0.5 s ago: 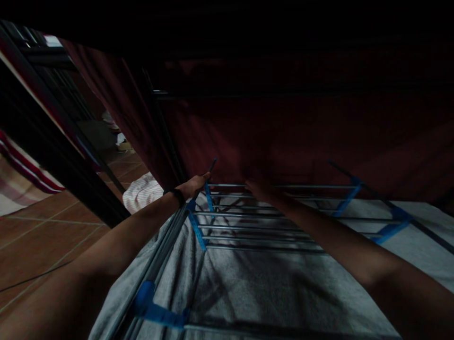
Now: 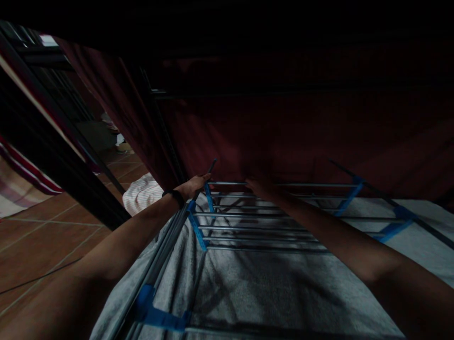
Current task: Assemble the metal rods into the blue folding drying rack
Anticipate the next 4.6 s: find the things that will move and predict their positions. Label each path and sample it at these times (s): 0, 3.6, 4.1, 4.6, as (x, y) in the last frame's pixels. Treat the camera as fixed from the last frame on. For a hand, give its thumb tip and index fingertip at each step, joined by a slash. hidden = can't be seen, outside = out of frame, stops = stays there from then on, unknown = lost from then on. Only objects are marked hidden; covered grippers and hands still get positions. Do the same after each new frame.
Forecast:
right hand: (246, 186)/(246, 188) outside outside outside

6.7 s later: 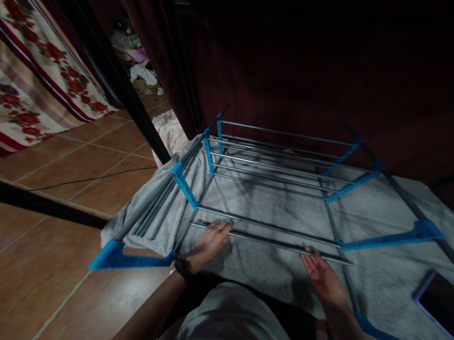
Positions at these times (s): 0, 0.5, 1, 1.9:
gray metal rod: (264, 241) (265, 241) (271, 240) (271, 234)
left hand: (227, 235)/(231, 234) (226, 235)/(231, 234) (227, 232)/(232, 230) (217, 222)/(220, 220)

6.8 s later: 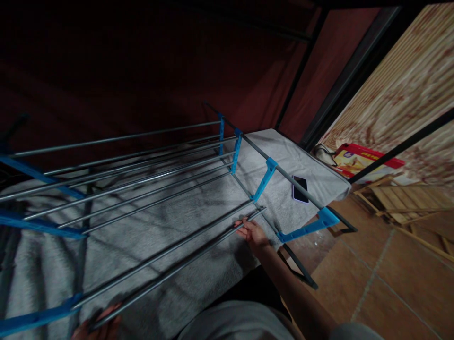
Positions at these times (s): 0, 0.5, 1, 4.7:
gray metal rod: (199, 251) (190, 262) (192, 265) (196, 256)
right hand: (243, 220)/(245, 220) (229, 232)/(232, 231) (228, 234)/(230, 234) (243, 224)/(245, 223)

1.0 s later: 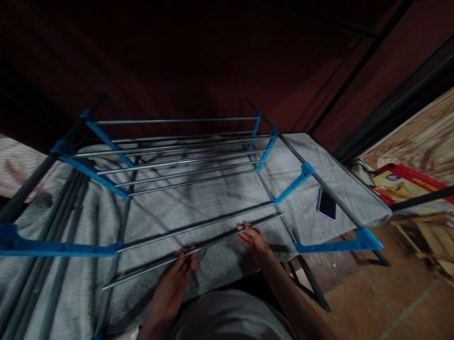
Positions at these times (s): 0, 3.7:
right hand: (246, 227)/(247, 228) (261, 222)/(263, 221)

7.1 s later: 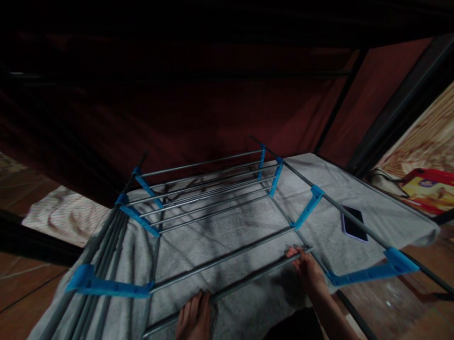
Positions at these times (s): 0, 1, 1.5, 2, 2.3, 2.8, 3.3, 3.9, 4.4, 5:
gray metal rod: (245, 281) (251, 273) (251, 272) (253, 270) (252, 268) (241, 274) (242, 274) (240, 275) (237, 277) (241, 275)
right hand: (300, 251)/(299, 250) (299, 253)/(300, 253) (294, 252)/(297, 249) (294, 245)/(296, 245) (292, 246)/(294, 243) (293, 245)/(295, 245) (296, 244)/(295, 243) (300, 241)/(301, 237) stops

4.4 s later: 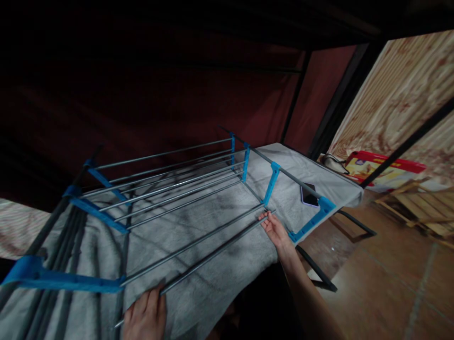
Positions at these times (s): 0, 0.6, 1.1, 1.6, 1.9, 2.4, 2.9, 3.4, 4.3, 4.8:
gray metal rod: (213, 254) (218, 253) (221, 253) (223, 250) (224, 250) (223, 249) (222, 249) (220, 249) (218, 251) (213, 255)
left hand: (160, 298)/(164, 288) (147, 306)/(155, 287) (150, 306)/(157, 292) (156, 305)/(165, 286) (161, 301)/(169, 287) (162, 300)/(168, 285) (159, 302)/(167, 285) (158, 303)/(167, 284) (158, 302)/(167, 286) (167, 295)/(168, 287)

